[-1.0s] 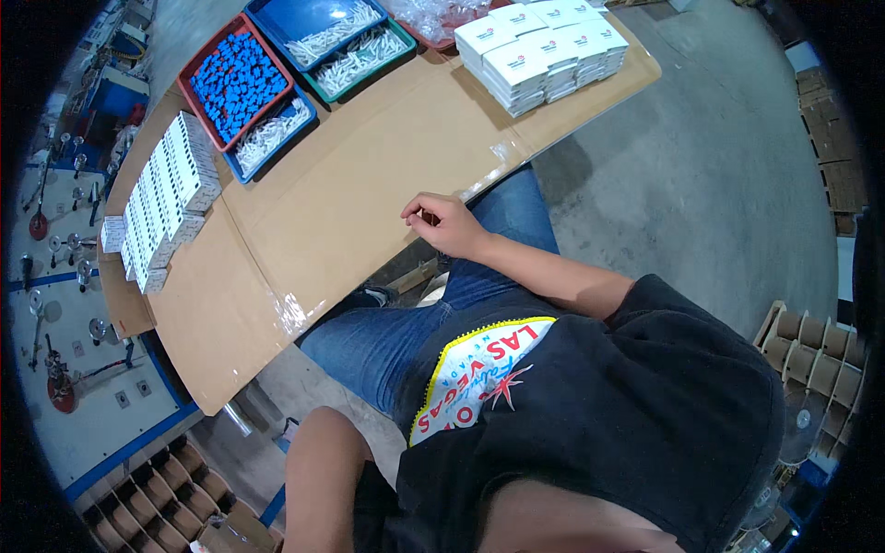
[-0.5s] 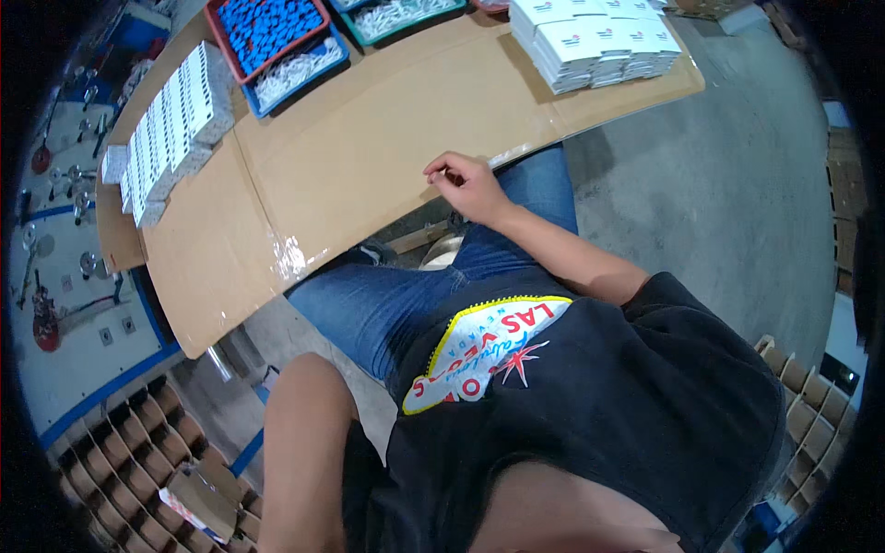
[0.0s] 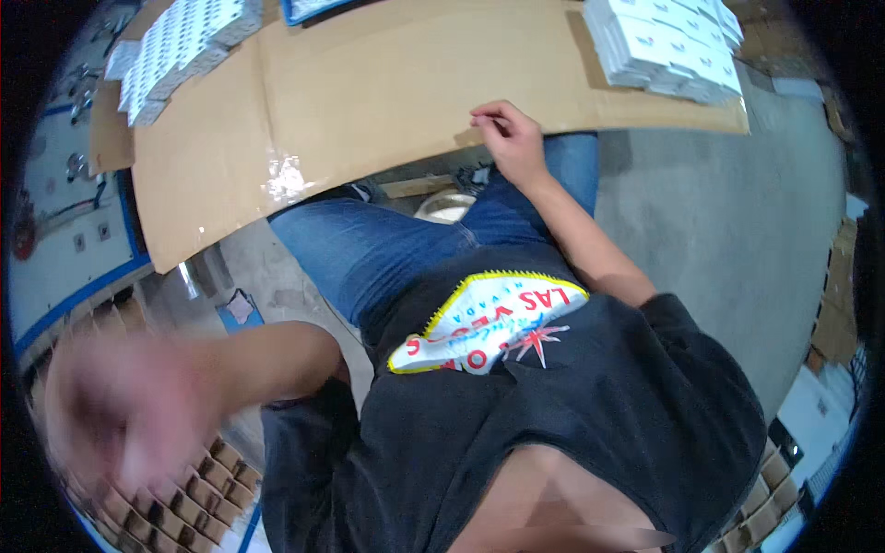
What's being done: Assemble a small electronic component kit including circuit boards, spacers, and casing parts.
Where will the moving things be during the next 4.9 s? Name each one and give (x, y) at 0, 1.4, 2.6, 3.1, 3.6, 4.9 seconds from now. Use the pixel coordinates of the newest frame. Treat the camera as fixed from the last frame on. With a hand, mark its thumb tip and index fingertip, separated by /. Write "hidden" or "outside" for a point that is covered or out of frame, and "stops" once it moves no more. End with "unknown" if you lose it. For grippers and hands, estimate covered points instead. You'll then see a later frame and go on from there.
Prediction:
small white box with logo: (728, 36) (728, 36) (728, 36) (728, 36) (767, 36) outside
left hand: (117, 403)/(130, 395) (356, 136)/(379, 128) (499, 159)/(509, 176) (514, 202)/(503, 196) unknown
right hand: (486, 118)/(480, 114) (509, 120)/(504, 117) (716, 69)/(717, 64) (707, 33)/(723, 56) (716, 11)/(732, 25) outside

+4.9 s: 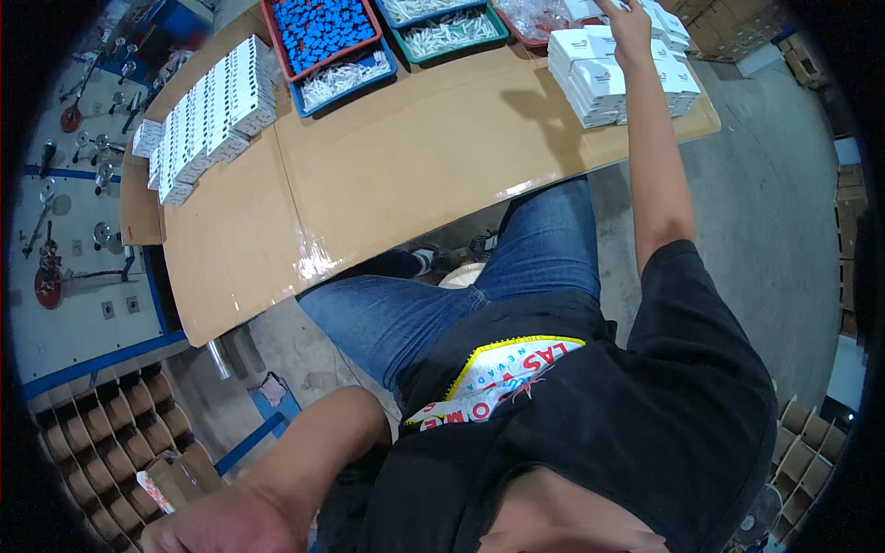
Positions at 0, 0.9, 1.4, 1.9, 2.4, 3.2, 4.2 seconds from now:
small white box with logo: (586, 6) outside (531, 17) (539, 16) (543, 13) (428, 44) (467, 55)
right hand: outside (547, 1)/outside (545, 35)/(559, 36) (548, 40)/(551, 41) (552, 41)/(555, 42) (460, 66)/(458, 53) (486, 71)/(475, 55)

